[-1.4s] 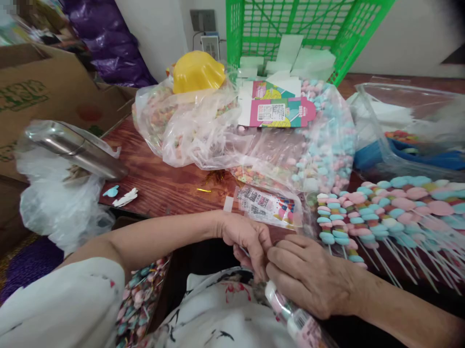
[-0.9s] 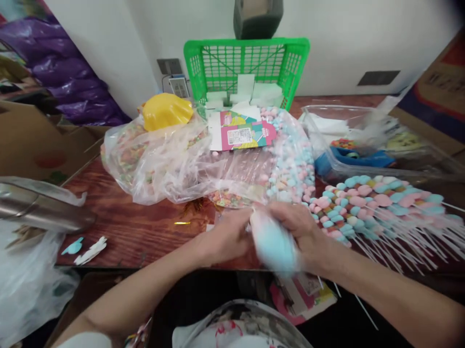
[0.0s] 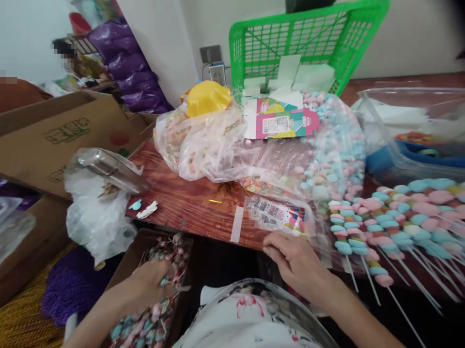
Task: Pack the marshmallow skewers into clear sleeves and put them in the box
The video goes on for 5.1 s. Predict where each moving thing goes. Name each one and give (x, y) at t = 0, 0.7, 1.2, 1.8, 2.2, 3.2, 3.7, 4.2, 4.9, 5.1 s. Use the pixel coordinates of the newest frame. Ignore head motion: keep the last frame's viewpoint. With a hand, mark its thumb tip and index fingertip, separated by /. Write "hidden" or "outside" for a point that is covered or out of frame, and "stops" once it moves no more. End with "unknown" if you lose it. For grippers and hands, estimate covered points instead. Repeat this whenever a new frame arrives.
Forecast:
pastel marshmallow skewer: (355, 230) (355, 230) (355, 230) (395, 228) (333, 231) (301, 232) (289, 226) (284, 229) (294, 238) (297, 241)
clear printed sleeve: (276, 216) (276, 216) (276, 216) (276, 215) (271, 214) (272, 223) (267, 221) (270, 230) (279, 238) (282, 241)
right hand: (267, 246)/(264, 253) (397, 282)/(390, 280) (370, 262)/(369, 261) (423, 270)/(420, 268) (374, 267)/(370, 264) (347, 253)/(338, 251) (328, 244)/(321, 243) (339, 251)/(322, 246) (310, 254)/(308, 253) (321, 242)/(320, 248)

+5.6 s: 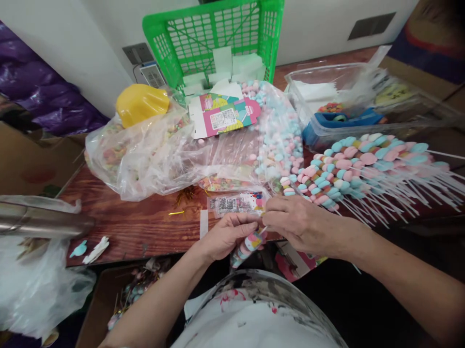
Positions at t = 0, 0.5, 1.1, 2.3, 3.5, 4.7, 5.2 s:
pastel marshmallow skewer: (248, 246) (255, 235) (245, 219) (233, 263) hidden (147, 270) (158, 267)
clear printed sleeve: (246, 248) (254, 236) (245, 220) (231, 267) hidden (147, 274) (157, 271)
left hand: (261, 227)/(263, 228) (260, 217)/(253, 222) (240, 207)/(244, 208) (250, 238)/(251, 250) (174, 252)/(182, 261) (149, 243)/(154, 247) (162, 239)/(169, 243)
right hand: (275, 221)/(272, 231) (270, 219)/(254, 226) (253, 218)/(252, 222) (263, 232)/(240, 228) (185, 233)/(186, 241) (186, 210)/(187, 214) (180, 203)/(180, 208)

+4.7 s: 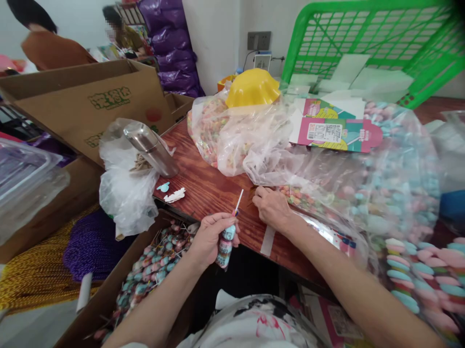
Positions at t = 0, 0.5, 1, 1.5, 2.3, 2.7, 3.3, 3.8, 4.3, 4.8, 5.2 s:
pastel marshmallow skewer: (227, 242) (234, 245) (267, 251) (307, 254) (361, 332) (358, 326) (395, 245) (336, 264) hidden hidden hidden
clear printed sleeve: (226, 246) (232, 248) (264, 253) (306, 255) (354, 329) (351, 321) (394, 239) (334, 263) hidden hidden hidden
gold twist tie: hidden hidden (266, 219) (301, 228) (394, 328) (376, 307) (354, 282) (340, 266) hidden hidden hidden
left hand: (236, 219)/(234, 224) (247, 222)/(246, 227) (280, 230)/(280, 237) (322, 244)/(317, 252) outside outside outside (358, 280)/(355, 256) (234, 272)/(232, 275) (336, 251)/(329, 248) (325, 238)/(323, 238)
right hand: (259, 203)/(255, 206) (267, 195)/(264, 200) (286, 229)/(272, 227) (326, 246)/(327, 247) outside outside (434, 295)/(445, 316) (381, 276)/(369, 277) (410, 315)/(401, 324) (445, 344)/(423, 338) (409, 316)/(403, 306)

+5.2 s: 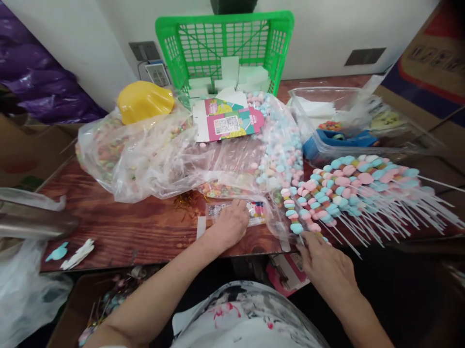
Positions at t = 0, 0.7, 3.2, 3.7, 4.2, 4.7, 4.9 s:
pastel marshmallow skewer: (291, 212) (305, 204) hidden (280, 243) (273, 253) (292, 253) (299, 230)
clear printed sleeve: (236, 212) (245, 211) (243, 183) (259, 192) (264, 207) (241, 217) (241, 221)
left hand: (243, 218)/(244, 218) (240, 214)/(241, 218) (255, 192)/(251, 195) (263, 208)/(258, 211) (269, 224)/(265, 227) (232, 218)/(230, 222) (230, 225)/(231, 228)
right hand: (302, 243)/(300, 237) (332, 223)/(328, 221) unknown

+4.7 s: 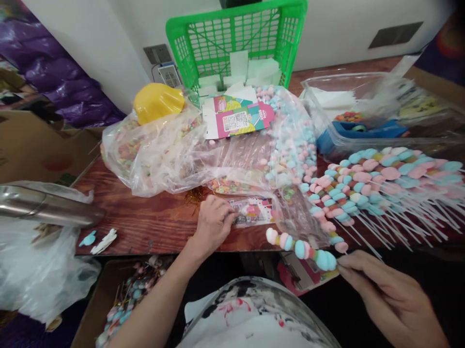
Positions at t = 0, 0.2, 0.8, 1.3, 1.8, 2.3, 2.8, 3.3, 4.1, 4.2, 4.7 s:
pastel marshmallow skewer: (301, 249) (308, 227) (239, 197) (284, 211) (290, 232) (287, 234) (288, 246) (287, 238) (275, 253) (274, 251) (282, 251)
clear printed sleeve: (247, 212) (248, 216) (240, 218) (243, 218) (248, 222) (251, 228) (252, 235) (253, 228) (256, 248) (256, 248) (264, 255)
left hand: (239, 214)/(237, 217) (237, 220)/(239, 223) (235, 221)/(232, 226) (233, 220)/(232, 222) (242, 224)/(242, 226) (246, 230)/(246, 232) (248, 235)/(245, 238) (248, 233)/(247, 238) (280, 276)/(266, 254) (282, 278)/(265, 255) (286, 305)/(276, 266)
right hand: (342, 273)/(336, 268) (340, 262)/(335, 255) (259, 220)/(254, 223) (314, 236)/(308, 237) (340, 254)/(328, 248) (336, 254)/(322, 247) (345, 269)/(323, 261) (334, 257)/(321, 250) (331, 262)/(313, 271) (330, 261)/(311, 268) (339, 255)/(317, 251)

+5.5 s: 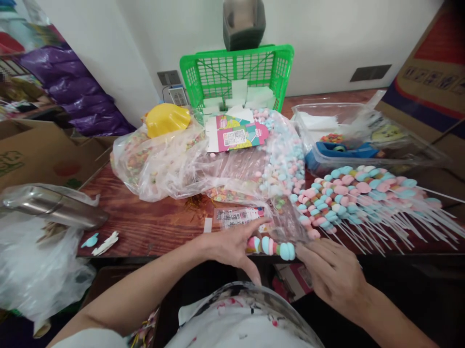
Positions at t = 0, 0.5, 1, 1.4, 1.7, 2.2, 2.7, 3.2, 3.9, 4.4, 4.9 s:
pastel marshmallow skewer: (264, 246) (268, 247) (261, 251) (258, 254) (250, 258) (255, 259) (258, 264) (256, 256) (271, 233) (257, 222) (252, 224)
clear printed sleeve: (251, 244) (249, 242) (250, 248) (247, 250) (247, 258) (248, 259) (250, 267) (250, 255) (252, 225) (237, 207) (234, 214)
left hand: (261, 287)/(275, 230) (258, 261)/(257, 250) (254, 255)/(252, 254) (257, 273)/(252, 257) (256, 269)/(252, 261) (245, 267)/(246, 267) (262, 303)/(253, 281) (262, 276)/(252, 262) (260, 239)/(251, 226) (243, 190)/(246, 203) (235, 197)/(241, 208)
right hand: (311, 259)/(292, 256) (313, 259)/(295, 256) (306, 263)/(287, 257) (300, 266)/(283, 264) (288, 267)/(274, 264) (294, 263)/(279, 259) (297, 269)/(280, 262) (295, 271)/(280, 269) (305, 258)/(295, 251) (285, 247)/(278, 239) (283, 238)/(278, 233)

